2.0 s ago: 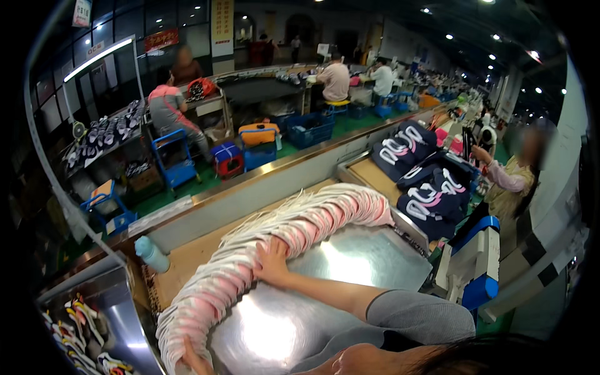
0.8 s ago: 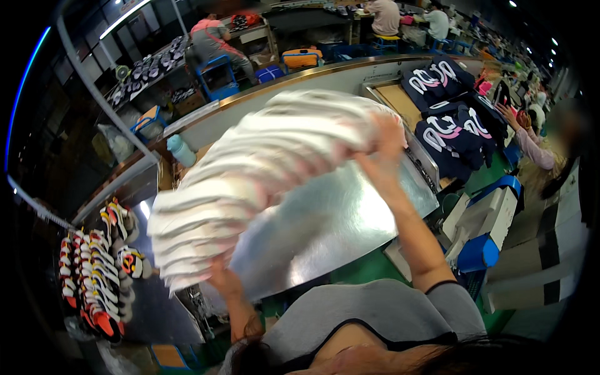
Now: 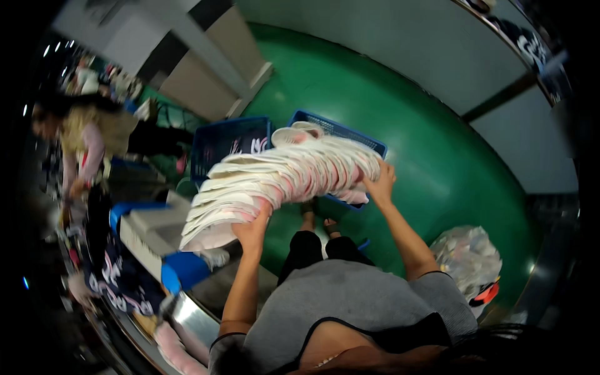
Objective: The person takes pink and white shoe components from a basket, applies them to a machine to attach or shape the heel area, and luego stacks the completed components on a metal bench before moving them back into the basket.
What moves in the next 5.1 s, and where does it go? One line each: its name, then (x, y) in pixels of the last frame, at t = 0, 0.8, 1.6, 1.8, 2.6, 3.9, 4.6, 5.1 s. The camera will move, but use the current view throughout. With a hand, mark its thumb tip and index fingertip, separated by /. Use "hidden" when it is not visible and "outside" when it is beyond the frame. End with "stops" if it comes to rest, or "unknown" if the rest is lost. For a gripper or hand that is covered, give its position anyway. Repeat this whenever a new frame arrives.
long stack of pink and white shoe uppers: (281, 174) (329, 131) (317, 132) stops
short stack of pink and white shoe uppers: (175, 352) (175, 352) (175, 352) (175, 352) (187, 362) (114, 331) (311, 151) (318, 156)
left hand: (259, 206)/(243, 196) (322, 129)/(314, 132) (248, 271)/(246, 269) (223, 317)/(221, 317) (196, 366)/(200, 369) (178, 336)/(165, 332) (314, 154)/(309, 145) (296, 181)/(289, 175)
right hand: (359, 179)/(371, 160) (367, 163)/(383, 157) (321, 234)/(317, 227) (278, 246)/(273, 238) (161, 319)/(145, 308) (129, 234)/(104, 208) (362, 185)/(376, 178) (357, 199)/(363, 187)

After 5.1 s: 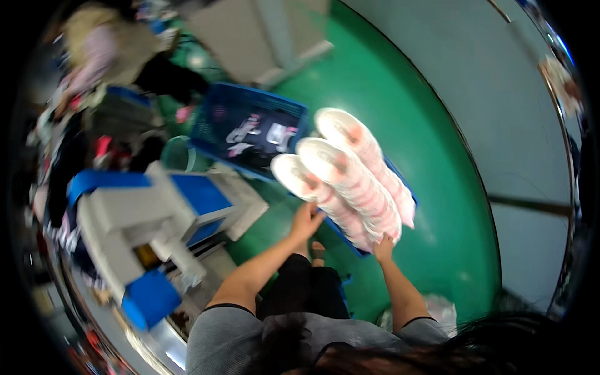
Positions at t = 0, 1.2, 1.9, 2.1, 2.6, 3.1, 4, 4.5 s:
short stack of pink and white shoe uppers: (356, 187) hidden hidden hidden hidden (324, 160) stops
bundle of white laces: hidden (152, 373) (160, 372) outside outside (181, 370) (163, 355) hidden
blue plastic basket: (356, 197) (356, 197) (356, 197) (356, 197) (356, 197) (356, 197) (356, 197) (359, 184)
left hand: (324, 214)/(317, 203) (160, 369)/(160, 374) (171, 369)/(168, 373) (183, 372)/outside outside outside (269, 232)/(267, 225) (275, 194)/(278, 196)
right hand: (372, 244)/(383, 233) (166, 323)/(164, 314) (148, 350)/(144, 345) (154, 350)/(149, 347) (177, 364)/(174, 361) (181, 355)/(171, 352) (299, 188)/(300, 181) (302, 143)/(307, 142)

